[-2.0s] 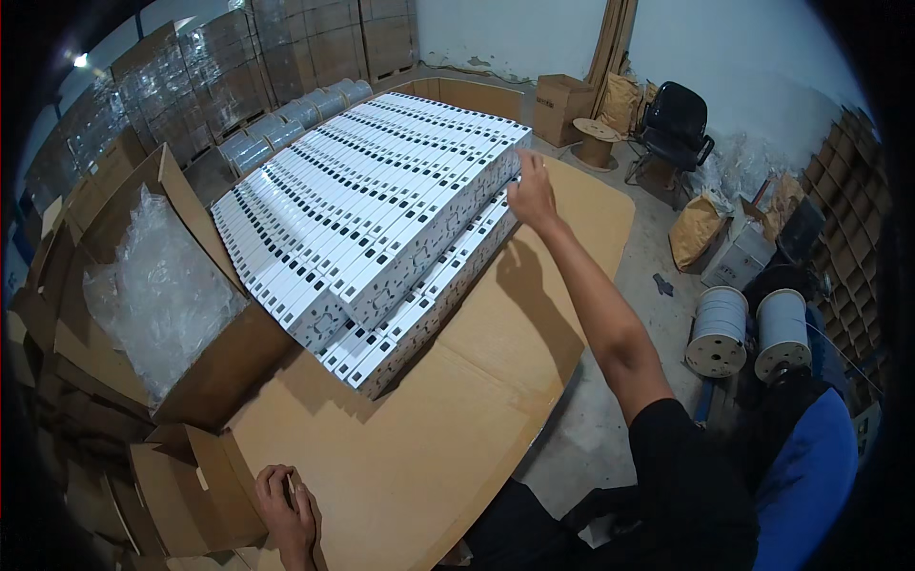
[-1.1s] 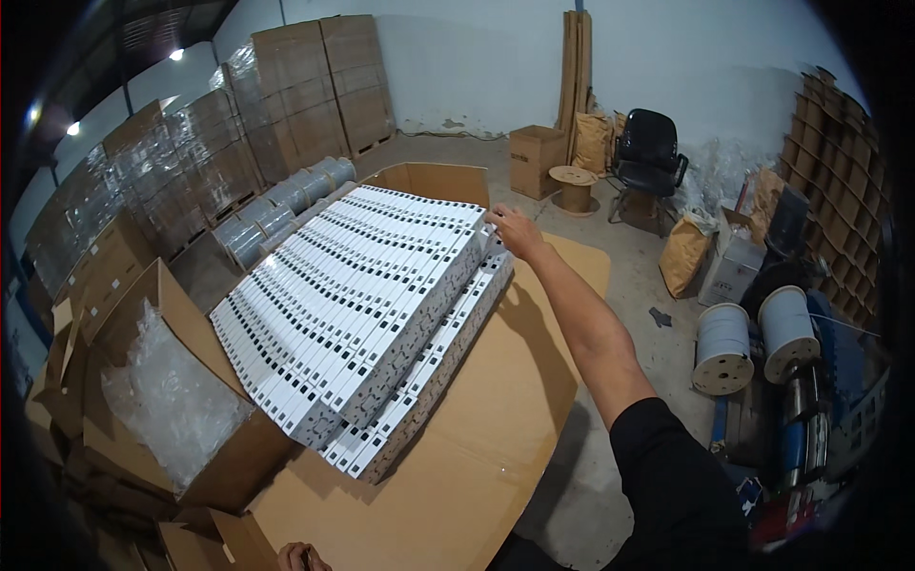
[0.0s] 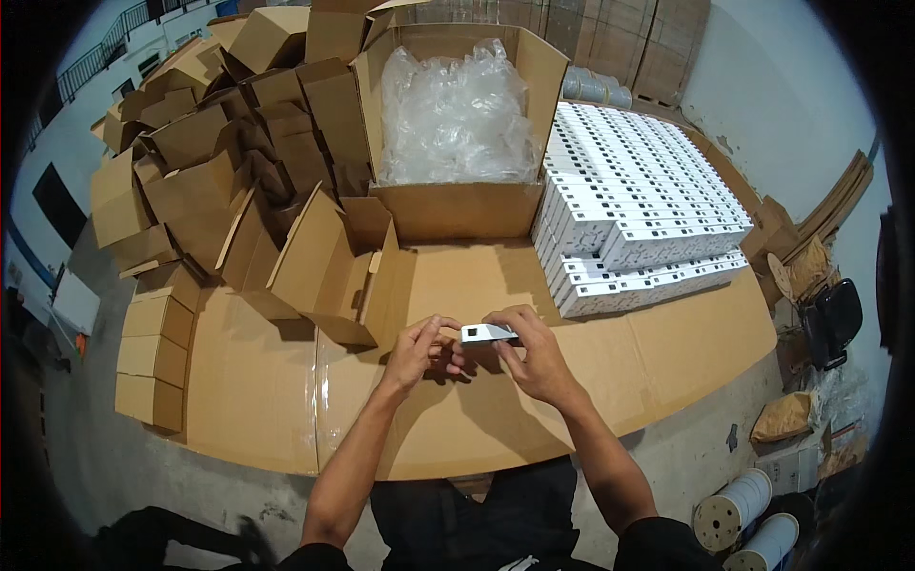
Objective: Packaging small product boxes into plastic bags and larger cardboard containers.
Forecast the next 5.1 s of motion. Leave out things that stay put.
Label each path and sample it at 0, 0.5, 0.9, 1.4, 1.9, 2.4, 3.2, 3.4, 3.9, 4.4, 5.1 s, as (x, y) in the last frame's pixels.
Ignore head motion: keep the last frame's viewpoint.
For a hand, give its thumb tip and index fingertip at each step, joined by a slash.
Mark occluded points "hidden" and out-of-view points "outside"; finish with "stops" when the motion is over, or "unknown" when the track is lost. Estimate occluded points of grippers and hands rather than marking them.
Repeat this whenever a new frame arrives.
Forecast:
small white product box: (488, 335) (488, 305) (486, 315) (485, 319) (488, 316) (521, 299) (497, 292) stops
clear plastic bag: hidden hidden hidden hidden (456, 100) (482, 298) (464, 347) (466, 345) (461, 347) (481, 330) (479, 337)
left hand: (442, 319)/(461, 325) (464, 322)/(452, 293) (461, 324)/(452, 297) (461, 101)/(451, 86) (466, 91)/(456, 86) (449, 280)/(451, 273) (455, 342)/(432, 313) (449, 347)/(438, 325) (445, 349)/(442, 336) (467, 323)/(467, 314) (461, 327)/(463, 318)
right hand: (500, 345)/(492, 324) (491, 327)/(497, 299) (491, 338)/(497, 318) (484, 341)/(494, 319) (488, 336)/(496, 318) (502, 319)/(509, 296) (492, 342)/(493, 334) (499, 335)/(494, 327) (496, 335)/(491, 325) (505, 323)/(494, 312) (505, 325)/(494, 317)

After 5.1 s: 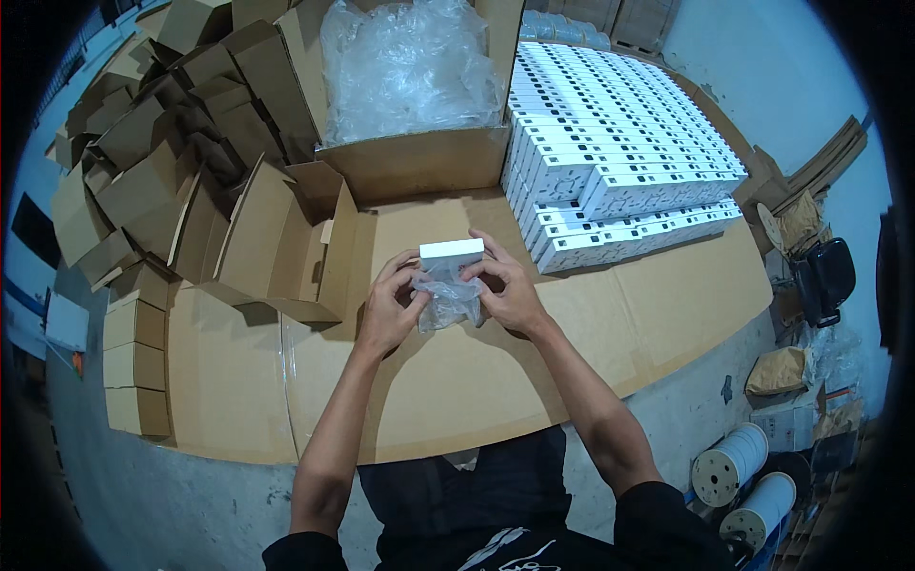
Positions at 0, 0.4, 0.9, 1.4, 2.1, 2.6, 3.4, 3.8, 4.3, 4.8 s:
small white product box: (452, 258) (452, 258) (452, 258) (452, 258) (452, 258) (452, 258) (452, 258) (471, 227) (458, 264) (448, 290)
clear plastic bag: (449, 301) (449, 302) (444, 326) (447, 344) (439, 349) (442, 356) (438, 327) (439, 322) (432, 323) (436, 335)
left hand: (428, 293)/(429, 282) (427, 295)/(428, 284) (412, 317)/(413, 319) (424, 331)/(415, 325) (437, 353)/(420, 340) (430, 345)/(415, 324) (438, 358)/(429, 329) (437, 351)/(430, 318) (435, 349)/(425, 314) (438, 344)/(430, 311)
right hand: (477, 287)/(464, 279) (480, 287)/(471, 281) (462, 326)/(466, 320) (464, 323)/(467, 306) (468, 369)/(456, 333) (461, 342)/(453, 320) (485, 256)/(474, 233) (502, 246)/(511, 231) (496, 277)/(508, 265) (473, 288)/(481, 273)

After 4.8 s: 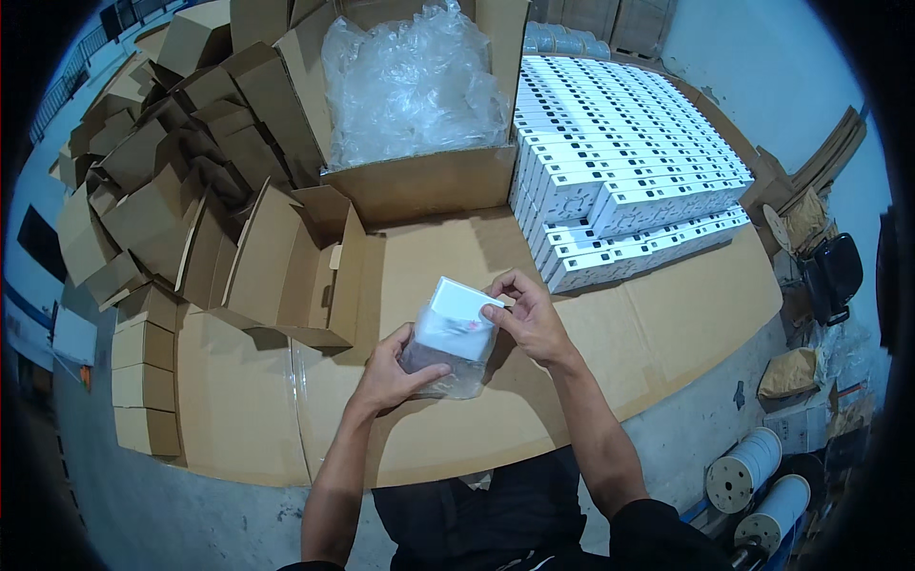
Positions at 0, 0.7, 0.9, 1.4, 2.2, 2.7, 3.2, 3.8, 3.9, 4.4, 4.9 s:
small white product box: (459, 318) (446, 313) (444, 322) (449, 324) (453, 337) (453, 336) (454, 337) (444, 340) (445, 340) (386, 203) (323, 211)
clear plastic bag: (448, 358) (451, 349) (447, 335) (449, 326) (453, 337) (453, 332) (452, 334) (444, 341) (445, 342) (386, 203) (323, 211)
left hand: (449, 367)/(441, 334) (436, 319)/(437, 314) (425, 314)/(434, 310) (398, 308)/(427, 297) (430, 338)/(433, 331) (423, 319)/(419, 329) (419, 320)/(404, 304) (449, 347)/(443, 330) (448, 348)/(444, 327) (446, 355)/(440, 329) (447, 355)/(440, 329)
right hand: (483, 311)/(491, 295) (474, 304)/(457, 311) (480, 297)/(455, 295) (492, 297)/(462, 286) (476, 333)/(466, 332) (479, 315)/(477, 296) (478, 342)/(467, 319) (474, 343)/(457, 321) (474, 345)/(459, 324) (424, 216)/(421, 197) (349, 202)/(336, 185)

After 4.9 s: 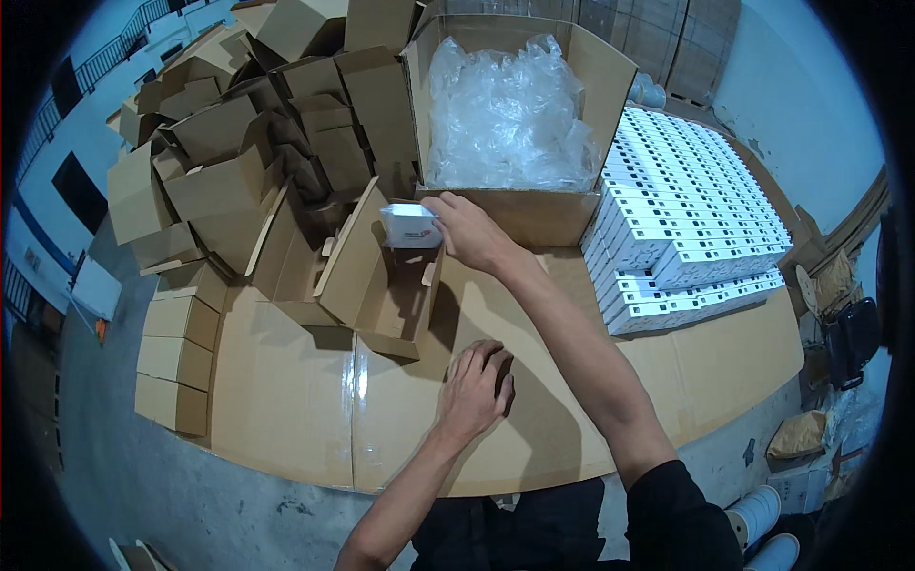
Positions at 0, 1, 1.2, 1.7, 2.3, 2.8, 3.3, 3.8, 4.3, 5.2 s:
left hand: (508, 379)/(506, 354) (508, 381)/(506, 357) (508, 380)/(504, 357) (510, 380)/(504, 355) (442, 388)/(398, 361) (434, 343)/(372, 323) (435, 339)/(366, 323) (496, 388)/(489, 354) (496, 386)/(494, 356) (495, 377)/(488, 357)
right hand: (437, 221)/(427, 202) (426, 231)/(417, 219) (422, 230)/(418, 215) (420, 256)/(427, 232) (420, 265)/(429, 247) (429, 259)/(436, 244) (421, 259)/(429, 245) (516, 365)/(516, 338) (608, 340)/(612, 312) (779, 262)/(781, 241)

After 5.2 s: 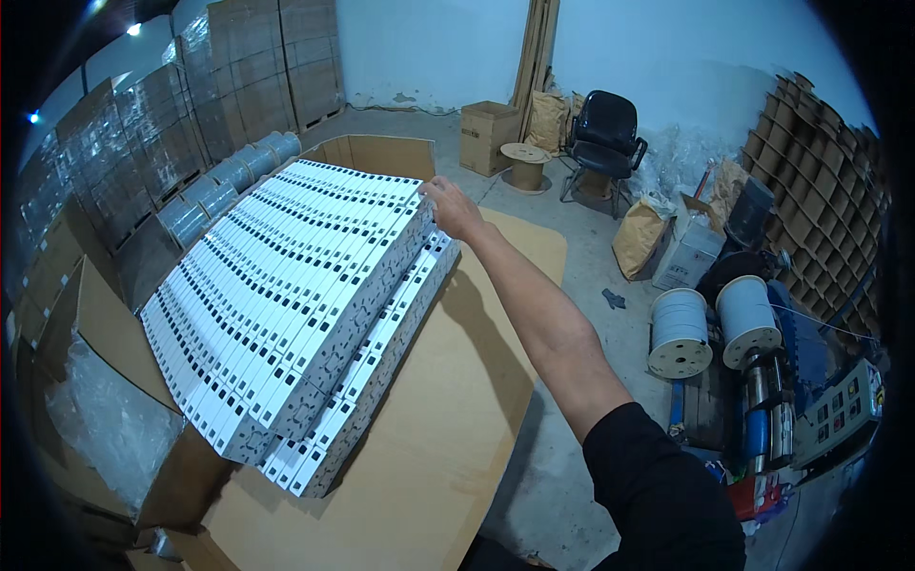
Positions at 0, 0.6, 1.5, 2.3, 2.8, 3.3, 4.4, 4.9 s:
small white product box: (426, 201) (455, 205) (272, 558) (279, 552) (269, 570) stops
left hand: outside outside (276, 570)/(252, 560) (291, 567)/(263, 553) (187, 520)/(167, 511) (91, 318)/(83, 317) outside outside
right hand: (439, 210)/(423, 190) (474, 202)/(463, 187) (299, 549)/(286, 536) (313, 550)/(285, 520) (341, 548)/(314, 525) (339, 558)/(312, 536) outside outside

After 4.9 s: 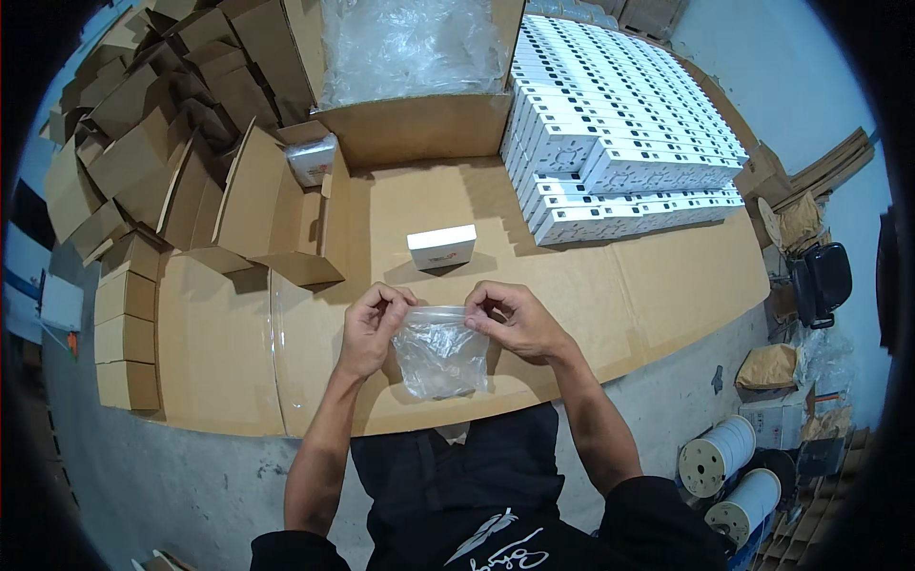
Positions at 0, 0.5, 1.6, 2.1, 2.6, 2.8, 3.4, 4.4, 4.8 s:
small white product box: (442, 247) (442, 247) (442, 247) (443, 246) (464, 206) (463, 202) (446, 255) (423, 248) (424, 262)
clear plastic bag: (440, 351) (442, 331) (449, 328) (443, 309) (435, 294) (433, 292) (438, 298) (429, 285) (429, 276)
left hand: (409, 309)/(408, 306) (449, 349)/(420, 311) (426, 353)/(414, 336) (420, 336)/(410, 317) (416, 325)/(406, 302) (415, 324)/(404, 301) (416, 327)/(402, 300) (406, 258)/(409, 251) (390, 252)/(405, 246)
right hand: (468, 327)/(469, 320) (468, 323)/(475, 310) (488, 299)/(487, 294) (478, 253)/(465, 221) (488, 221)/(497, 205) (496, 216)/(504, 210) (475, 246)/(483, 237) (456, 256)/(444, 266) (458, 240)/(440, 235)

